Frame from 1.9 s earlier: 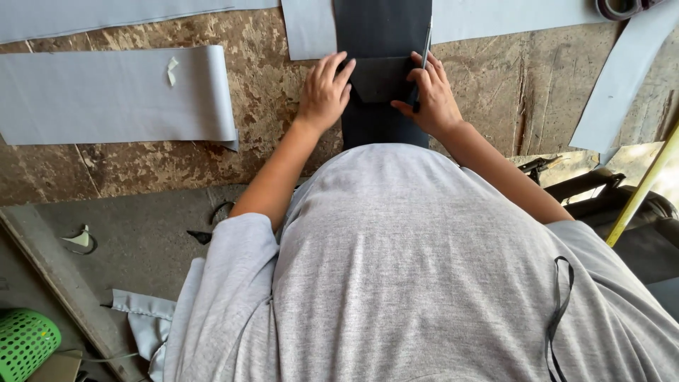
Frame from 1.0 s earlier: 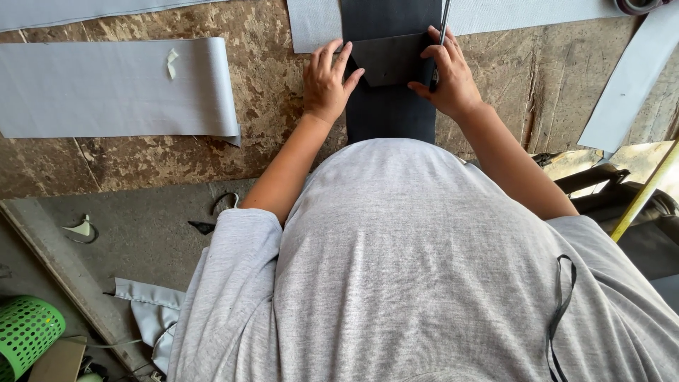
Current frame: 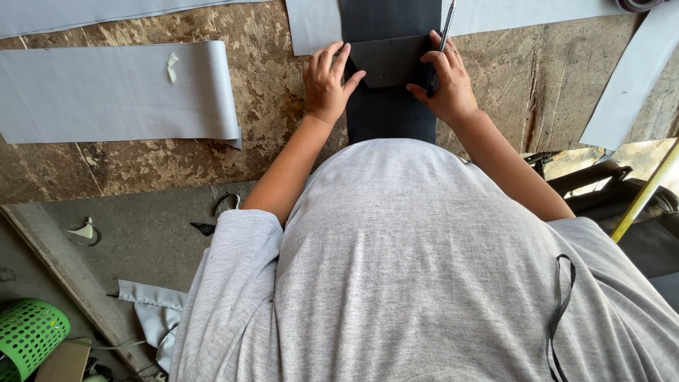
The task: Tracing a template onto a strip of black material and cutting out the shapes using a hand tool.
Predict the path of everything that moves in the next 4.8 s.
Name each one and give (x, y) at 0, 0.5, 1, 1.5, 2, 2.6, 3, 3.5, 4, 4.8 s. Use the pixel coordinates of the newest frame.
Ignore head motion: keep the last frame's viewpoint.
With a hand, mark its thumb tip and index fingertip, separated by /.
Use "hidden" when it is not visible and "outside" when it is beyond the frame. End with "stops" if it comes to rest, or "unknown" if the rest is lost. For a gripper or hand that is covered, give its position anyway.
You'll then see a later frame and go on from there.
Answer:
black trapezoid template: (389, 62) (390, 61) (390, 59) (394, 53) (394, 45) (389, 51) (391, 50) (393, 51) (391, 51) (386, 125)
pen: (443, 40) (444, 41) (443, 40) (451, 38) (366, 66) (386, 88) (435, 79) (459, 43) (448, 49) (473, 79)
left hand: (364, 69)/(349, 45) (364, 68)/(349, 44) (363, 65)/(351, 44) (385, 40)/(398, 34) (408, 39)/(389, 33) (406, 35)/(384, 35) (408, 34)/(381, 35) (406, 40)/(379, 37) (405, 39)/(378, 38) (364, 112)/(391, 103)
right hand: (409, 86)/(423, 61) (410, 86)/(424, 61) (410, 84)/(426, 59) (419, 75)/(432, 43) (357, 68)/(349, 57) (378, 85)/(370, 87) (427, 71)/(416, 75) (454, 33)/(440, 38) (446, 40)/(432, 44) (432, 102)/(445, 89)

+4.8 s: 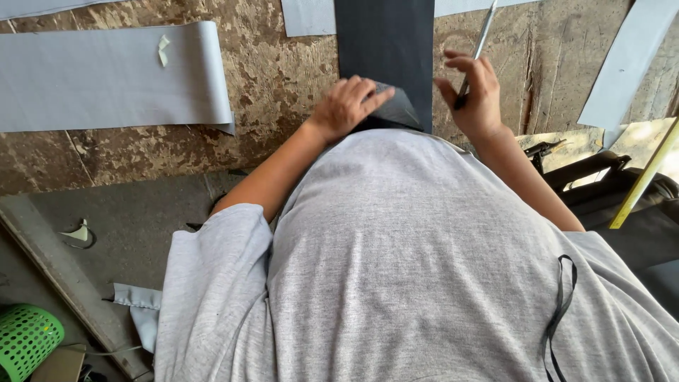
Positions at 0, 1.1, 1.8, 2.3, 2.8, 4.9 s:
black trapezoid template: (388, 105) (390, 96) (391, 96) (390, 96) (391, 96) (405, 83)
pen: (477, 51) (450, 83) (451, 82) (450, 82) (450, 81) (458, 48)
left hand: (365, 94)/(393, 82) (360, 119)/(362, 106) (361, 117)/(363, 107) (360, 118)/(362, 108) (367, 115)/(362, 109) (374, 92)/(395, 84)
right hand: (435, 77)/(449, 63) (417, 114)/(432, 105) (417, 115)/(433, 105) (418, 115)/(432, 106) (419, 115)/(432, 106) (462, 34)/(458, 49)

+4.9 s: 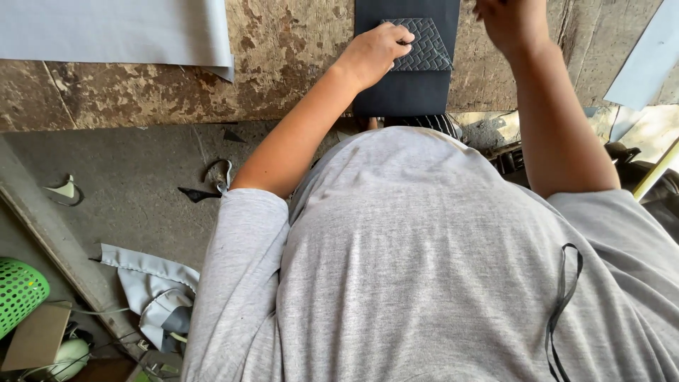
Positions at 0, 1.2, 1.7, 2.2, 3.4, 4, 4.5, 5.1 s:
black trapezoid template: (417, 47) (403, 48) (480, 104) (461, 64) (385, 2) outside outside outside
pen: (480, 8) (449, 7) (535, 94) (518, 44) outside outside outside outside
long strip of black material: (405, 83) hidden hidden (406, 12) outside stops
right hand: outside/(479, 10) (420, 67)/(431, 34) (483, 131)/(511, 109) (468, 94)/(497, 63) (399, 29)/(415, 19) outside outside outside

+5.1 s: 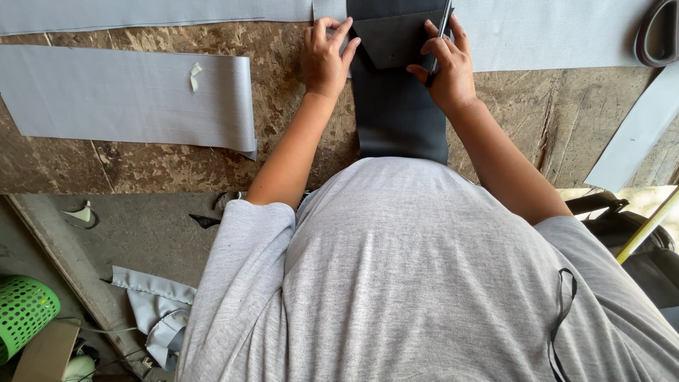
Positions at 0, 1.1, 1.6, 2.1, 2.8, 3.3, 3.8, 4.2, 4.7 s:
pen: (439, 38) (440, 34) (441, 29) (379, 59) (401, 84) (445, 68) (480, 31) (462, 49) (515, 65)
left hand: (357, 37)/(349, 17) (356, 27)/(348, 15) (415, 21)/(395, 21) unknown
right hand: (407, 64)/(426, 54) (409, 63)/(427, 52) (408, 62)/(425, 45) (371, 56)/(362, 52) (393, 75)/(382, 79) (443, 59)/(428, 65) (480, 20)/(459, 23) (457, 36)/(440, 42) (504, 62)/(496, 60)

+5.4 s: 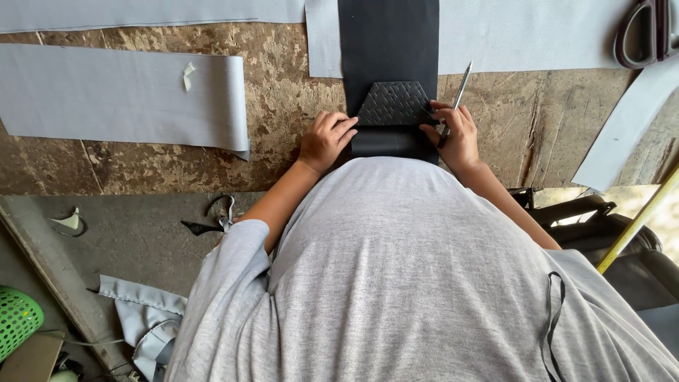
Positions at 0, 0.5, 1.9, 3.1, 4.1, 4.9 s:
black trapezoid template: (395, 105) (393, 94) (393, 91) (394, 93) (389, 87) (392, 80)
pen: (456, 103) (452, 89) (453, 86) (454, 88) (378, 58) hidden
left hand: (354, 129)/(357, 119) (357, 115)/(361, 109) (358, 113)/(361, 109) (355, 114)/(360, 110) (415, 125)/(411, 94) (406, 116)/(413, 93)
right hand: (419, 123)/(435, 117) (415, 111)/(432, 105) (417, 108)/(433, 103) (424, 109)/(438, 106) (365, 63)/(368, 65) unknown

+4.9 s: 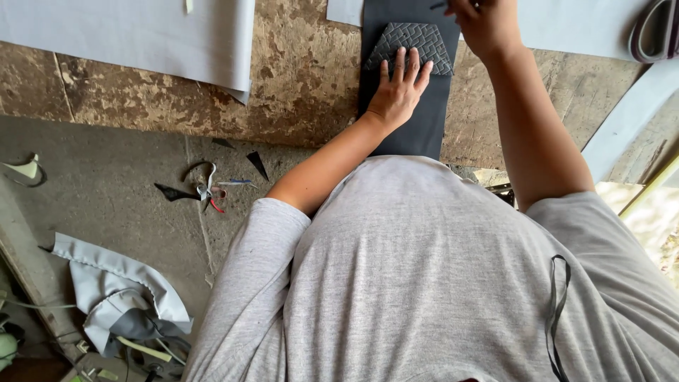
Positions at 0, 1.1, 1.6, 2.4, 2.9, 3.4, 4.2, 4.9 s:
black trapezoid template: (412, 48) (421, 46) (422, 55) (406, 105) (412, 69) (415, 55) (417, 54) (421, 54)
pen: hidden (524, 90) (516, 79) (457, 105) (462, 66) (464, 50) stops
left hand: (419, 89)/(431, 63) (405, 41)/outside (398, 66)/(418, 21) (379, 117)/(375, 99) (394, 87)/(385, 61) (395, 72)/(387, 44) (399, 71)/(390, 45) (391, 55)/(392, 45)

